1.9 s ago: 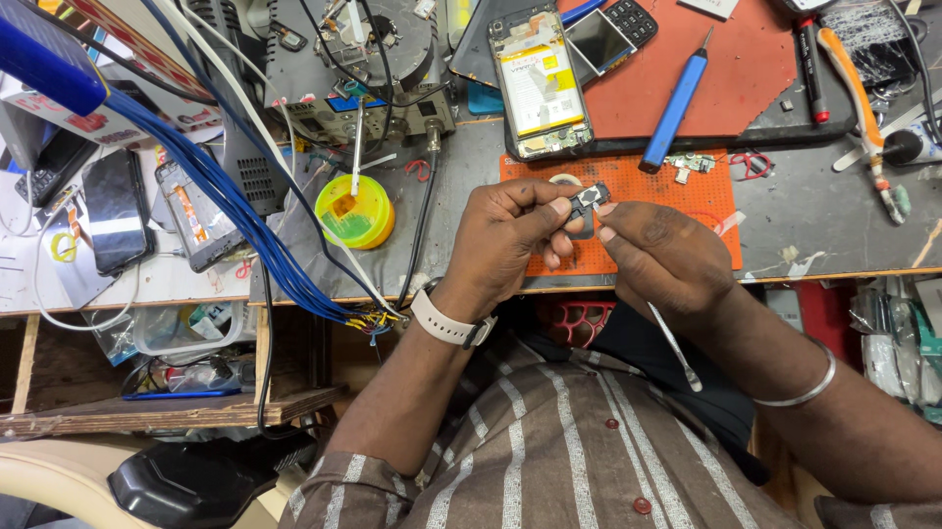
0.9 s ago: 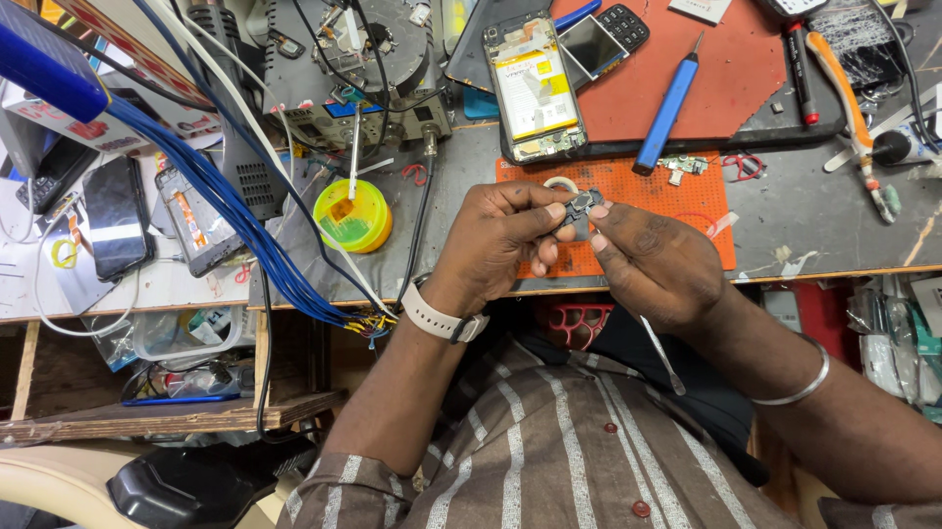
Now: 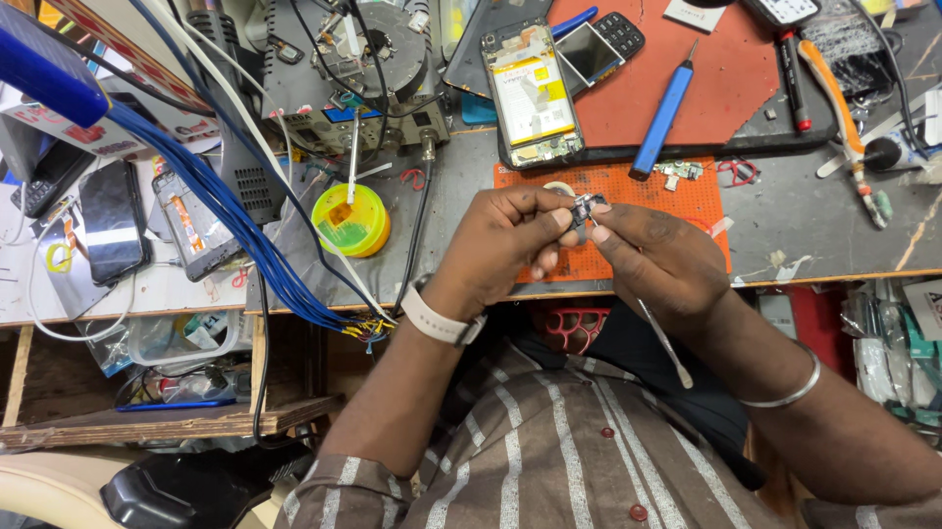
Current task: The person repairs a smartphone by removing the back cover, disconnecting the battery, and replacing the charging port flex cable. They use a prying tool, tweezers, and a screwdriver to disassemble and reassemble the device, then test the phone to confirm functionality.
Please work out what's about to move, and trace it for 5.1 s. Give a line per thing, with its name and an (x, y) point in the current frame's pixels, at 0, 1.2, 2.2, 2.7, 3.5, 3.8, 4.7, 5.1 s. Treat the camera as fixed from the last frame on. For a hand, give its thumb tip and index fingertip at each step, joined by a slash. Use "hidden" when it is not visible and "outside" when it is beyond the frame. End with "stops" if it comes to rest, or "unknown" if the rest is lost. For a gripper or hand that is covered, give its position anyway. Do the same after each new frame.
black plastic speaker housing: (583, 210) (563, 210) (563, 210) (578, 212) (579, 221) stops
thin metal prying tool: (646, 312) (655, 264) (622, 305) (642, 205) (671, 228) (659, 190) (802, 164) (812, 191)
small dark rectangular speaker: (584, 207) (578, 201) (567, 207) (584, 207) (584, 212) (586, 209) (746, 154) (749, 165)
left hand: (565, 213)/(578, 212) (576, 216)/(568, 189) (547, 201)/(565, 211) (566, 205)/(582, 220) (567, 212)/(583, 230) (566, 210)/(581, 232) (575, 237)/(587, 212) (573, 236)/(581, 218)
right hand: (610, 235)/(602, 228) (607, 231)/(624, 224) (601, 236)/(589, 232) (605, 205)/(616, 196) (609, 217)/(619, 220) (604, 214)/(616, 202) (835, 128)/(816, 135) (762, 175)/(765, 179)

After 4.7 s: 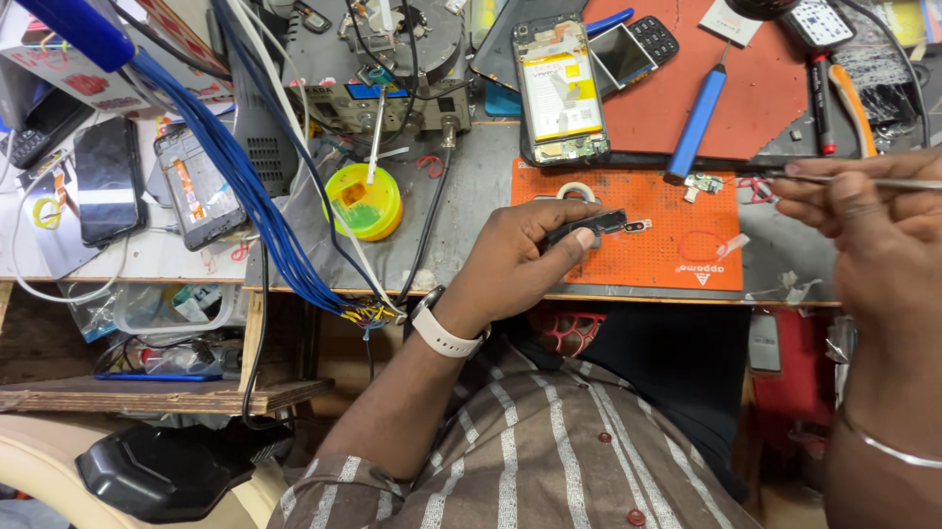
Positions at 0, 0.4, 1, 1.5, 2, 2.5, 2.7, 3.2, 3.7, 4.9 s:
black plastic speaker housing: (592, 226) (589, 225) (590, 224) (585, 211) (571, 233) (577, 216) stops
thin metal prying tool: (876, 182) (878, 214) (733, 246) (675, 288) (632, 296) (831, 202) (811, 193) stops
small silver rectangular speaker: (692, 194) (692, 194) (692, 194) (692, 194) (692, 194) (692, 194) (692, 194) (691, 197) (691, 182) (595, 204)
left hand: (589, 241)/(602, 217) (587, 240)/(595, 222) (582, 235)/(591, 227) (578, 225)/(590, 214) (575, 237)/(587, 238) (568, 222)/(580, 217) (569, 221)/(581, 217) (573, 225)/(585, 215) (575, 224)/(584, 213) (577, 219)/(592, 216)
right hand: (857, 155)/(837, 161) (780, 196)/(782, 200) (653, 239)/(651, 236) (645, 229)/(642, 227) (604, 250)/(603, 247) (860, 198)/(860, 167) (797, 184)/(810, 163) (694, 209)/(699, 194) (698, 204)/(706, 203) (608, 217)/(600, 197)

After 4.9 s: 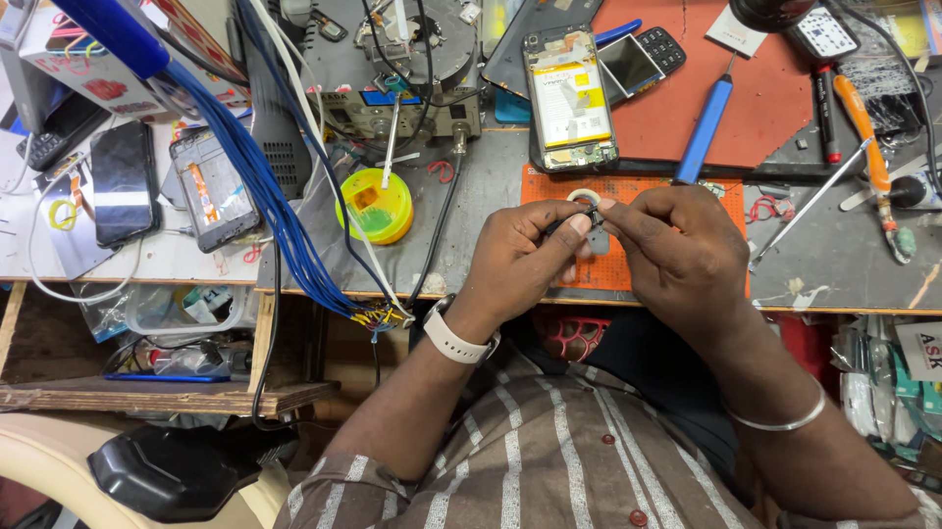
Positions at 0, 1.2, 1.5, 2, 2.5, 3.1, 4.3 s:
black plastic speaker housing: (584, 217) (583, 209) (585, 211) (585, 208) (637, 207) (637, 227) (612, 229)
opened smartphone with yellow-edged battery: (568, 101) (568, 101) (568, 101) (568, 101) (568, 101) (549, 95) (567, 170)
left hand: (582, 224)/(596, 222) (563, 212)/(582, 216) (569, 216)/(587, 219) (570, 216)/(586, 220) (574, 217)/(581, 201) (580, 113)/(510, 96) (556, 202)/(561, 176)
right hand: (612, 223)/(605, 203) (599, 216)/(591, 189) (600, 216)/(594, 194) (595, 213)/(590, 198) (653, 204)/(652, 179) (646, 227)/(653, 196) (631, 234)/(627, 227)

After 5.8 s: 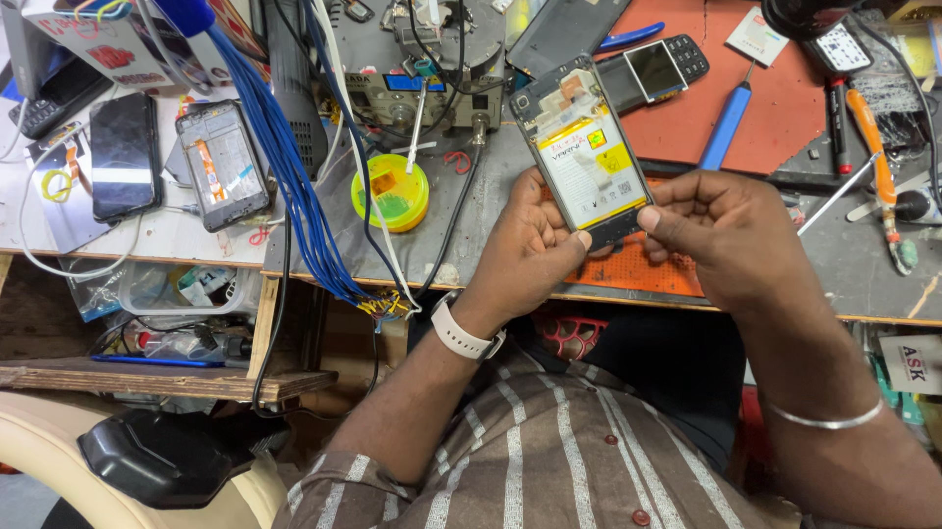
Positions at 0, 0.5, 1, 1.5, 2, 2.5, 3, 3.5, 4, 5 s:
opened smartphone with yellow-edged battery: (584, 156) (581, 156) (573, 149) (538, 165) (619, 191) (609, 199) (606, 197) (588, 166) (614, 170) (628, 180)
left hand: (584, 235)/(574, 167) (590, 234)/(584, 170) (589, 223)/(577, 173) (575, 246)/(541, 132) (627, 289)/(587, 137) (609, 295)/(588, 153) (609, 293)/(589, 150) (579, 252)/(531, 135) (596, 257)/(563, 144) (602, 267)/(582, 161)
right hand: (643, 216)/(639, 207) (624, 219)/(628, 205) (632, 208)/(619, 196) (619, 226)/(597, 231) (647, 231)/(647, 207) (636, 238)/(631, 213) (631, 237)/(632, 219) (601, 256)/(597, 173) (657, 180)/(607, 174) (605, 218)/(608, 187)

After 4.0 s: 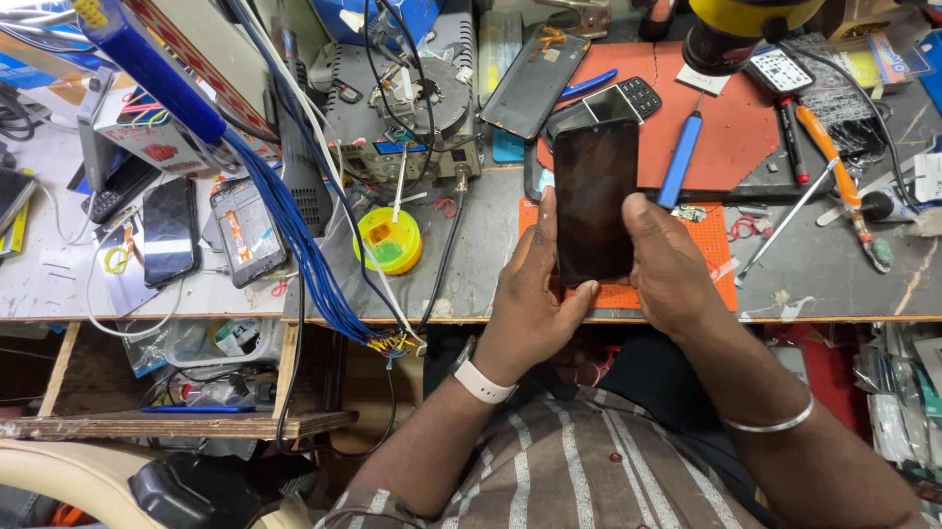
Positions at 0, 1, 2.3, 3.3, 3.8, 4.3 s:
opened smartphone with yellow-edged battery: (596, 201) (610, 209) (570, 213) (566, 196) (494, 230) (493, 234)
left hand: (589, 284)/(542, 184) (597, 293)/(559, 197) (560, 238)/(556, 237) (567, 275)/(536, 190) (487, 246)/(542, 213) (470, 263)/(540, 230)
right hand: (639, 206)/(594, 205) (595, 246)/(595, 217) (593, 290)/(595, 199) (584, 278)/(584, 197) (542, 306)/(543, 291) (535, 296)/(533, 293)

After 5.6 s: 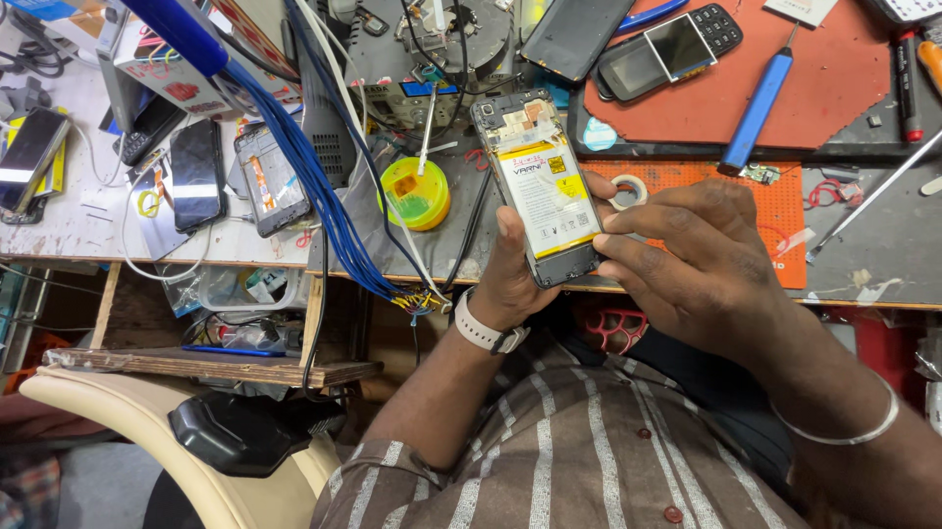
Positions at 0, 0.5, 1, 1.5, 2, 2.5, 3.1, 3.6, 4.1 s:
black plastic speaker housing: (567, 264) (565, 254) (571, 248) (592, 225) (571, 241) (559, 238) (557, 235) (647, 209) (643, 216)
opened smartphone with yellow-edged battery: (540, 188) (539, 186) (540, 187) (546, 187) (544, 188) (541, 184) (541, 184) (543, 200) (560, 208)
left hand: (492, 219)/(595, 191) (485, 208)/(579, 178) (502, 211)/(594, 189) (503, 208)/(589, 184) (497, 203)/(580, 174) (490, 190)/(576, 170) (488, 187)/(577, 171) (551, 241)/(602, 194) (565, 262)/(609, 181)
right hand: (604, 268)/(606, 249) (588, 276)/(598, 244) (598, 248)/(595, 230) (620, 227)/(614, 213) (599, 241)/(598, 224) (588, 244)/(589, 228) (598, 242)/(600, 230) (661, 216)/(655, 206) (657, 229)/(671, 177)

